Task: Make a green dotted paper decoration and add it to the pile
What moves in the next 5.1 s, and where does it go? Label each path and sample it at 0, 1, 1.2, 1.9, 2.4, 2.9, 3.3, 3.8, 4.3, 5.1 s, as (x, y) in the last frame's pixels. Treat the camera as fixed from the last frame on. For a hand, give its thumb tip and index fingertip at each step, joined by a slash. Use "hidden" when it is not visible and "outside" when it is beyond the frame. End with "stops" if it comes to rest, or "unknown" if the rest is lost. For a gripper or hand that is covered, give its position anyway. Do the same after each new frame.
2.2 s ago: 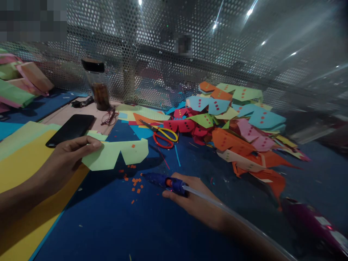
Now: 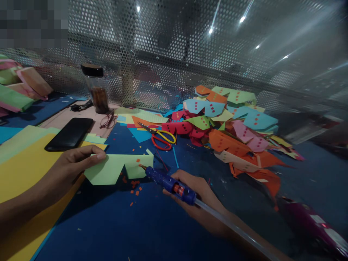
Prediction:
light green paper glasses cutout: (120, 167) (119, 165) (119, 165) (119, 165) (119, 165) (119, 165) (119, 165) (119, 164) (118, 162) (116, 158)
blue hot glue gun: (173, 186) (172, 187) (172, 187) (172, 188) (172, 188) (171, 188) (171, 188) (172, 188) (177, 181) (167, 190)
long translucent glue stick: (238, 231) (237, 231) (237, 231) (234, 230) (233, 230) (232, 230) (232, 231) (233, 231) (249, 224) (244, 223)
small orange paper square: (140, 165) (139, 162) (139, 162) (139, 162) (139, 162) (139, 162) (139, 162) (139, 161) (138, 159) (136, 154)
left hand: (109, 156)/(103, 161) (107, 155)/(102, 159) (107, 154)/(102, 158) (106, 155)/(103, 159) (106, 156)/(102, 159) (107, 155)/(103, 159) (107, 156)/(102, 159) (106, 154)/(102, 158) (106, 153)/(102, 157) (103, 149)/(100, 152)
right hand: (169, 190)/(169, 189) (170, 190)/(170, 191) (170, 191)/(171, 192) (173, 194)/(172, 190) (174, 190)/(172, 188) (173, 190)/(173, 189) (175, 191)/(174, 189) (174, 190)/(176, 191) (166, 187)/(179, 193) (162, 199)/(172, 200)

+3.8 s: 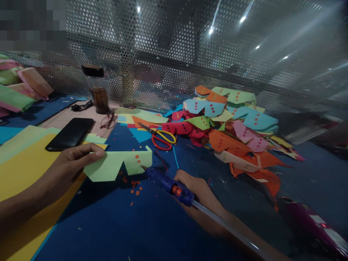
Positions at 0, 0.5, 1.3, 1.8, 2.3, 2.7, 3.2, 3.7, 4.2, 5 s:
blue hot glue gun: (172, 188) (177, 181) (167, 189) (165, 190) (167, 190) (178, 188) (176, 191) (174, 192) (173, 195) (172, 194)
long translucent glue stick: (233, 231) (248, 223) (244, 223) (238, 223) (240, 224) (252, 229) (242, 235) (238, 236) (232, 240) (230, 239)
small orange paper square: (139, 161) (138, 159) (136, 154) (136, 154) (136, 154) (137, 156) (138, 160) (139, 161) stops
small orange paper square: hidden hidden (136, 182) (136, 182) (136, 181) (140, 171) stops
right hand: (174, 189)/(176, 191) (166, 186)/(179, 192) (162, 198)/(172, 200) (161, 199)/(170, 200) (162, 200)/(175, 202) (166, 194)/(179, 196) (172, 193)/(173, 192) (176, 193)/(171, 190) stops

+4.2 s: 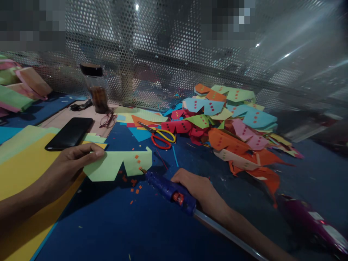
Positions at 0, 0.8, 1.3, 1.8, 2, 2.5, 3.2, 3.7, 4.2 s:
light green paper glasses cutout: (119, 164) (118, 164) (118, 164) (118, 163) (118, 163) (120, 164) (105, 180) stops
blue hot glue gun: (173, 193) (171, 192) (171, 191) (174, 189) (178, 183) (179, 172) (183, 165) (172, 149) (153, 162)
long translucent glue stick: (231, 236) (230, 236) (229, 235) (236, 233) (246, 228) (259, 214) (294, 231) (279, 209) (228, 196)
left hand: (106, 153)/(102, 159) (106, 154)/(102, 158) (106, 154)/(102, 159) (107, 154)/(102, 158) (106, 153)/(102, 158) (109, 153)/(104, 159) (107, 152)/(105, 153) (146, 182)/(148, 182) (157, 193)/(156, 190)
right hand: (177, 192)/(170, 189) (178, 192)/(171, 189) (179, 192)/(171, 188) (175, 189)/(170, 185) (171, 186)/(174, 186) (167, 180)/(169, 183) (170, 175)/(169, 174) (156, 160)/(155, 170) (139, 178)/(133, 164)

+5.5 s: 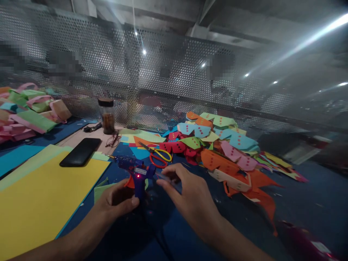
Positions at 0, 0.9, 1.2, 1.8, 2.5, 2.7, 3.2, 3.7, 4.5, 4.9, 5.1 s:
long translucent glue stick: (206, 197) (213, 210) (208, 206) (158, 182) (160, 182) stops
left hand: (142, 196)/(144, 186) (144, 200)/(144, 193) (142, 197)/(143, 195) unknown
right hand: (161, 180)/(162, 177) (162, 178)/(162, 184) (161, 180)/(161, 184) (162, 178)/(163, 190) (163, 181)/(164, 185) (162, 181)/(163, 186) (162, 180)/(162, 185) (162, 180)/(163, 189) (162, 179)/(163, 191) (162, 179)/(163, 193) (162, 180)/(165, 194)

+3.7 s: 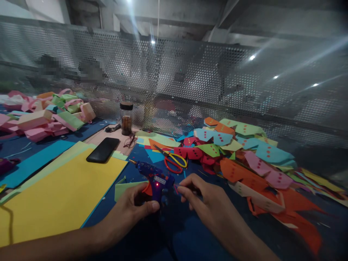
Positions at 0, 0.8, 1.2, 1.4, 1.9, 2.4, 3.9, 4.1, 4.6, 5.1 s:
long translucent glue stick: (177, 188) (177, 189) (177, 190) (178, 190) (176, 187) (175, 185) (175, 188) (175, 188) (179, 187) (218, 216)
left hand: (163, 202)/(163, 199) (162, 202)/(160, 202) (163, 203)/(161, 201) (162, 203)/(162, 201) (163, 201)/(162, 198) (160, 195)/(157, 200) (161, 196)/(158, 199) (161, 197)/(158, 199) (161, 196)/(160, 195) (160, 200)/(154, 204)
right hand: (180, 187)/(181, 196) (180, 186)/(181, 198) (180, 185)/(181, 200) (180, 186)/(182, 202) (178, 184)/(180, 196) (179, 186)/(179, 188) (178, 185)/(180, 199) (177, 185)/(180, 198) (184, 188)/(181, 182) (169, 225)/(171, 212)

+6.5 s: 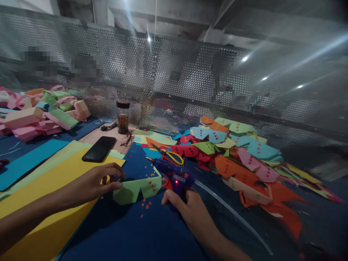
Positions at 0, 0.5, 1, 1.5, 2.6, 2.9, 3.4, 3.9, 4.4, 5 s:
light green paper glasses cutout: (138, 188) (141, 173) (145, 168) (148, 167) (150, 173) stops
blue hot glue gun: (176, 176) (173, 182) (169, 186) (171, 192) (165, 196) stops
long translucent glue stick: (238, 215) (230, 197) (222, 205) (230, 222) (213, 234) stops
small orange paper square: hidden (156, 166) (157, 161) (161, 160) (163, 170) (164, 171) (163, 172) (163, 172) stops
small orange paper square: hidden hidden (159, 163) (164, 163) (166, 174) (166, 175) (166, 176) (165, 175) (165, 176) (162, 175)
left hand: (124, 183)/(125, 183) (129, 175)/(123, 182) (132, 172)/(130, 174) (130, 173)/(127, 177) (129, 175)/(126, 180) stops
right hand: (166, 189)/(165, 205) (164, 192)/(172, 215) (160, 194)/(163, 214) (161, 198)/(164, 199) (157, 200)/(163, 206) (157, 199)/(162, 205) (157, 199)/(162, 204) (158, 199)/(164, 207) stops

